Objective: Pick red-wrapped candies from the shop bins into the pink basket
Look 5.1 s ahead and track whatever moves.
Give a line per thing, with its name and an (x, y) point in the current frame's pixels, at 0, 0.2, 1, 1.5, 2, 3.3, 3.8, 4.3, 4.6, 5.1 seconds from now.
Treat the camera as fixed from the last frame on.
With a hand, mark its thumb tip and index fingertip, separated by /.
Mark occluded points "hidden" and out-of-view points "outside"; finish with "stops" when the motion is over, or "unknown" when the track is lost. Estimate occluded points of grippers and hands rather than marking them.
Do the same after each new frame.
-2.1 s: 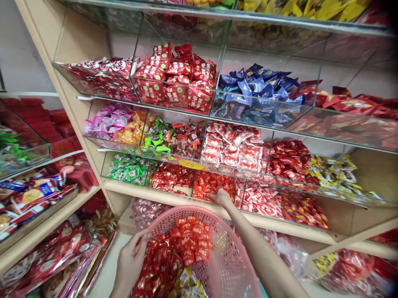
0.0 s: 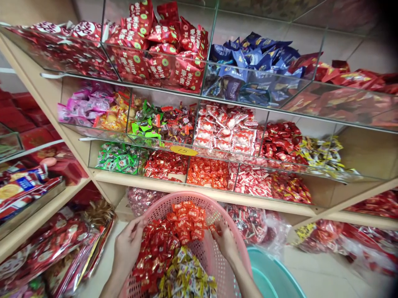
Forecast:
orange-red wrapped candy: (211, 228) (212, 226) (201, 228) (197, 227) (196, 229) hidden hidden hidden hidden hidden
orange-red wrapped candy: hidden hidden hidden hidden hidden hidden hidden (218, 182) (216, 189) (205, 207)
right hand: (214, 231)/(213, 226) (213, 230)/(211, 223) (202, 228)/(202, 224) (196, 226)/(200, 223) (196, 225)/(201, 223) (215, 184)/(216, 185) (213, 184)/(214, 181) (217, 177)/(217, 180) (218, 185)/(218, 186) (212, 204)/(211, 200)

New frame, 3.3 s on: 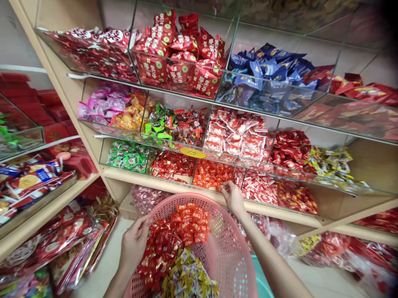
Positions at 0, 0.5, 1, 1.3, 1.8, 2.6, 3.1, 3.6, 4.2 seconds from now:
orange-red wrapped candy: hidden hidden (224, 186) (223, 192) (211, 209) (203, 217) (207, 220) (210, 219) (207, 215)
right hand: (221, 188)/(221, 188) (218, 187)/(219, 184) (224, 180)/(223, 183) (225, 188)/(225, 189) (218, 206)/(217, 203) (202, 221)/(203, 212) (212, 218)/(212, 212) (216, 217)/(215, 215) (207, 218)/(208, 210)

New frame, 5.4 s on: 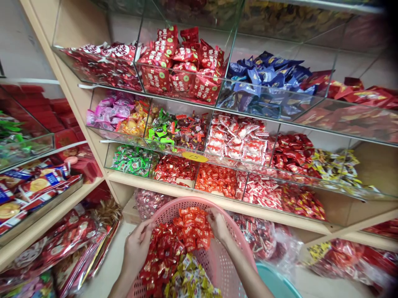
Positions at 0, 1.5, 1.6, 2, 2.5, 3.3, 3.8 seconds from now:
orange-red wrapped candy: hidden hidden hidden (212, 187) (217, 182) (201, 219) (198, 223)
left hand: (151, 228)/(153, 221) (152, 227)/(154, 220) (152, 227)/(154, 220) (152, 227)/(154, 220) (152, 227)/(154, 221) (178, 218)/(176, 220) (174, 217)/(174, 219)
right hand: (210, 217)/(206, 211) (216, 192)/(211, 187) (216, 192)/(210, 187) (214, 193)/(209, 190) (216, 188)/(215, 184) (201, 223)/(200, 216) (198, 225)/(197, 220)

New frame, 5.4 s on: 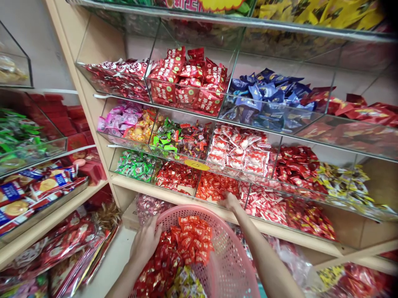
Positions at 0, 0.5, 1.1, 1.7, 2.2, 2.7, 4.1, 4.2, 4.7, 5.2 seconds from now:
orange-red wrapped candy: hidden (220, 197) (223, 197) (189, 227) (184, 228) hidden hidden hidden hidden hidden
orange-red wrapped candy: hidden hidden hidden hidden hidden hidden hidden (222, 197) (225, 193) (196, 217)
right hand: (219, 202)/(221, 197) (219, 203)/(219, 198) (224, 203)/(224, 196) (190, 234)/(187, 224) (187, 234)/(184, 225) (201, 207)/(200, 200) unknown

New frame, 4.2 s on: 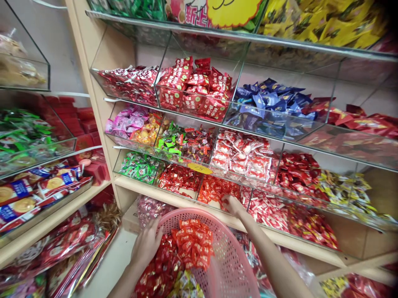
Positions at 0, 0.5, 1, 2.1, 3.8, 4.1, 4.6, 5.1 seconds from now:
orange-red wrapped candy: (224, 201) (228, 197) (198, 220) (194, 221) hidden hidden hidden hidden
orange-red wrapped candy: hidden hidden hidden hidden (219, 204) (219, 204) (224, 199) (210, 208)
right hand: (226, 204)/(222, 204) (227, 193)/(227, 194) (199, 215)/(200, 218) (194, 219)/(193, 219) (218, 204)/(219, 204) (217, 206)/(220, 206) (224, 196)/(225, 194) (212, 205)/(215, 206)

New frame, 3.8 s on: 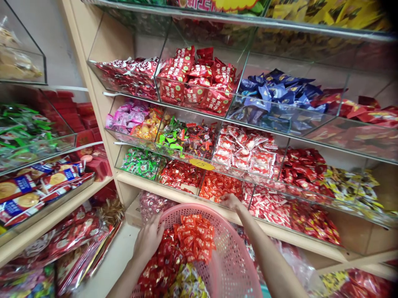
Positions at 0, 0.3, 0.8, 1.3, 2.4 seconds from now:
orange-red wrapped candy: (221, 199) (221, 200) (226, 194) (212, 204) (192, 217)
right hand: (220, 199)/(221, 199) (219, 202)/(221, 202) (226, 192)/(227, 190) (214, 200)/(216, 202) (192, 213)/(192, 219)

